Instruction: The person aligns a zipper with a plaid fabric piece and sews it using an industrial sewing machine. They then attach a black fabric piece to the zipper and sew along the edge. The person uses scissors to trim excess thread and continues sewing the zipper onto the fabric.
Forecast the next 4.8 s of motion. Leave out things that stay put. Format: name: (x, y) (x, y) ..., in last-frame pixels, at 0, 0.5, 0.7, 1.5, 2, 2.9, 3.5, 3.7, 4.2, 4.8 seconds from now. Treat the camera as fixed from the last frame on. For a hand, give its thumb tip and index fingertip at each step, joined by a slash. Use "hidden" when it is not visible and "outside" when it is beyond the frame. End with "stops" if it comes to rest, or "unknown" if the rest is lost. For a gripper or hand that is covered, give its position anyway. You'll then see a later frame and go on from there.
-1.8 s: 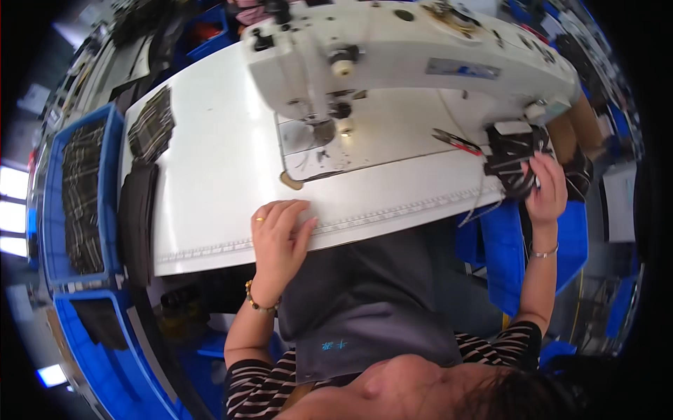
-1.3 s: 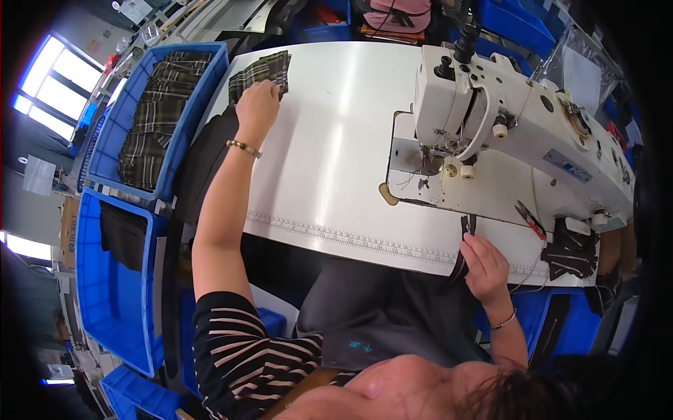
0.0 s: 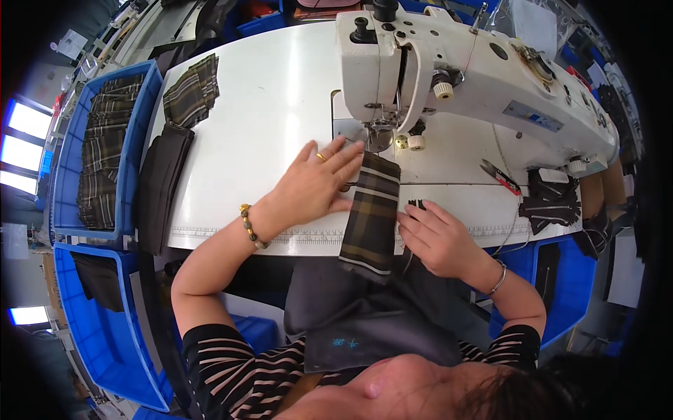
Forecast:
dark brown zipper: (409, 244) (393, 222) (389, 209) (394, 197) (385, 195) (376, 184) (372, 180) (375, 184) (404, 138) (422, 138)
plaid fabric piece: (372, 215) (371, 207) (381, 204) (388, 200) (391, 205) (387, 188) (382, 182) (385, 184) (392, 191) (392, 191)
dark sewing thread: hidden hidden hidden hidden hidden hidden (360, 133) (374, 127) (394, 124) (403, 119)
left hand: (349, 205)/(357, 159) (345, 193)/(344, 178) (353, 208)/(355, 199) (365, 188)/(374, 162) (366, 194)/(375, 164) (358, 166)/(366, 144) (376, 139)/(368, 117) (379, 140)/(376, 118) (387, 142)/(390, 124) (399, 124)/(397, 118)
right hand: (413, 244)/(404, 227) (396, 203)/(394, 194) (387, 188)/(380, 177) (398, 186)/(385, 171) (393, 178)/(384, 166) (388, 162)/(386, 156) (382, 161)/(380, 155) (386, 169)/(382, 162) (407, 135)/(402, 112) (436, 123)/(429, 107)

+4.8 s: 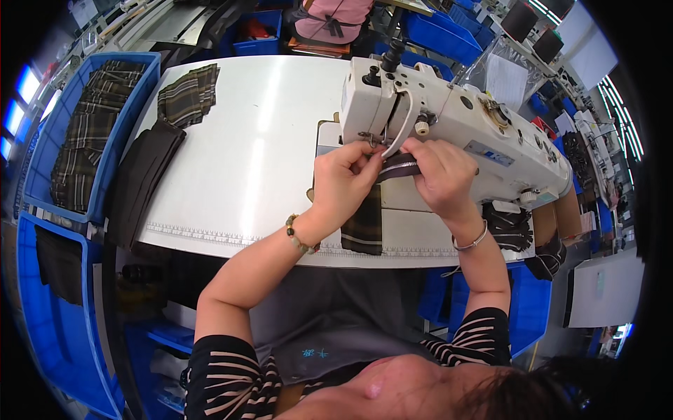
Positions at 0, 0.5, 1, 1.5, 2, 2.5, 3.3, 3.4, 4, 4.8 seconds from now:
dark brown zipper: (397, 167) (399, 169) (397, 167) (404, 169) (401, 185) (394, 184) (394, 193) (393, 193) (406, 192) (415, 322)
dark sewing thread: (383, 150) (387, 151) (381, 148) (386, 151) (377, 159) (359, 164) (361, 163) (362, 162) (393, 161) (412, 262)
left hand: (377, 155)/(376, 150) (378, 155)/(373, 151) (375, 155)/(370, 152) (376, 154)/(371, 149) (364, 160)/(360, 157) (350, 169)/(346, 165) (355, 167)/(351, 163) (357, 165)/(353, 161) (383, 164)/(382, 158) (372, 251)/(398, 239)
right hand: (410, 156)/(406, 142) (404, 159)/(399, 140) (399, 149)/(395, 136) (412, 157)/(408, 139) (395, 174)/(395, 163) (399, 177)/(396, 165) (389, 186)/(390, 171) (389, 186)/(391, 171) (397, 176)/(402, 164) (407, 314)/(399, 311)

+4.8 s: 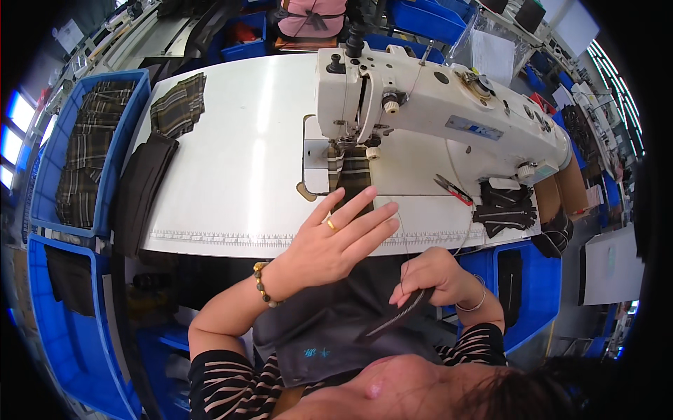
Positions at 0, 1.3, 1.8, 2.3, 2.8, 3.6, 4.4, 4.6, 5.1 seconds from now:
dark brown zipper: (405, 309) (415, 171) stops
dark sewing thread: (405, 247) (312, 222) (362, 291) (423, 287) (426, 163) (368, 134) (330, 131) (323, 130) (312, 138)
left hand: (363, 239)/(386, 224) (296, 263)/(306, 263) (343, 297)/(354, 288) (358, 296)/(371, 291) (315, 189)/(317, 179) (310, 133)/(312, 115) (316, 136)/(321, 121) (315, 135)/(318, 129) (231, 138)/(241, 140)
right hand: (404, 301)/(394, 299) (396, 226)/(385, 196) (370, 306)/(374, 290) (463, 284)/(473, 282) (466, 180)/(467, 175) (379, 150)/(385, 153) (352, 143)/(350, 142) (344, 142)/(346, 137) (386, 207)/(378, 155)

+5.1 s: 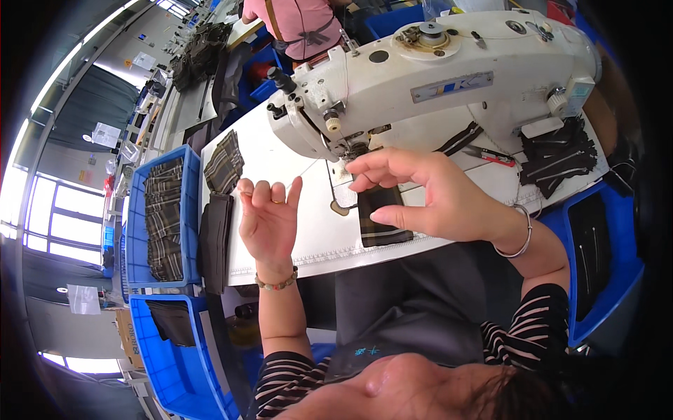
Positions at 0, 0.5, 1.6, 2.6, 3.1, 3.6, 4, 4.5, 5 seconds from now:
red-handled thread snips: (489, 155) (489, 155) (489, 155) (489, 155) (489, 155) (489, 155) (489, 155) (480, 154) (457, 212)
dark sewing thread: (308, 169) (347, 208) (335, 167) (346, 159) (339, 169) (367, 171) (410, 189) (353, 220) (329, 226)
left hand: (243, 197)/(248, 197) (364, 290)/(364, 296) (316, 164)/(318, 163) (329, 159)/(329, 159) (318, 180)/(324, 168) (342, 195)/(357, 178) (369, 201)/(384, 185) (382, 257)/(386, 250) (359, 248)/(361, 245)
right hand: (379, 214)/(354, 168) (357, 208)/(350, 208) (346, 168)/(339, 174) (350, 157)/(355, 170) (343, 166)/(344, 173) (367, 170)/(368, 177) (427, 180)/(425, 185) (472, 174)/(472, 164) (458, 217)/(455, 205)

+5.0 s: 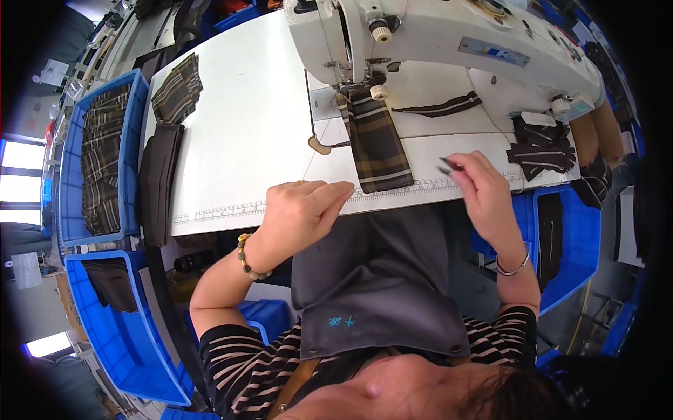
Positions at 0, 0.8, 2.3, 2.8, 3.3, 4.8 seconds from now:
red-handled thread snips: (454, 171) hidden (457, 135) stops
dark sewing thread: (310, 163) (341, 106) (367, 97) (364, 90) (368, 85) (415, 157)
left hand: (343, 193)/(346, 189) (335, 113)/(334, 114) (351, 93)/(353, 92) (351, 91)/(350, 88) (352, 91)/(352, 88) (393, 152)/(391, 135)
right hand: (454, 176)/(452, 164) (428, 143)/(422, 131) (382, 110)/(377, 101) (376, 103)/(368, 94) (380, 91)/(379, 89) (426, 161)/(427, 159)

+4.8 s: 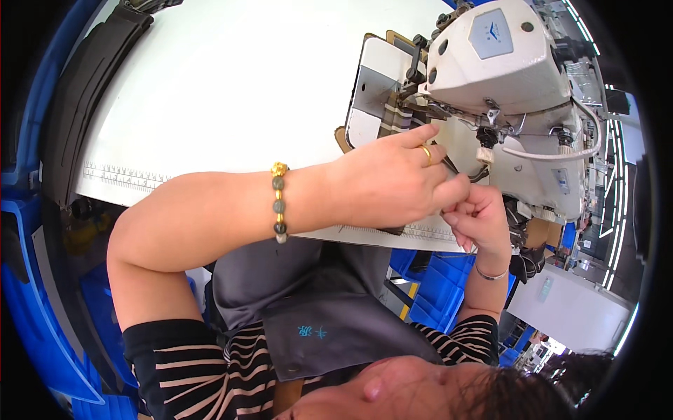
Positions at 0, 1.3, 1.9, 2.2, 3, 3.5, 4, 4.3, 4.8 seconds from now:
dark sewing thread: (443, 210) (414, 109) (412, 110) (412, 110) (411, 109) (410, 109) (410, 104) stops
left hand: (430, 197)/(441, 181) (396, 104)/(391, 105) stops
right hand: (443, 214)/(443, 211) (430, 122)/(424, 121) (419, 114)/(410, 106) (416, 114)/(410, 104) (416, 115)/(409, 104) (416, 112)/(411, 102) (411, 111)/(407, 104) (415, 105)/(405, 108) (414, 105)/(404, 106)

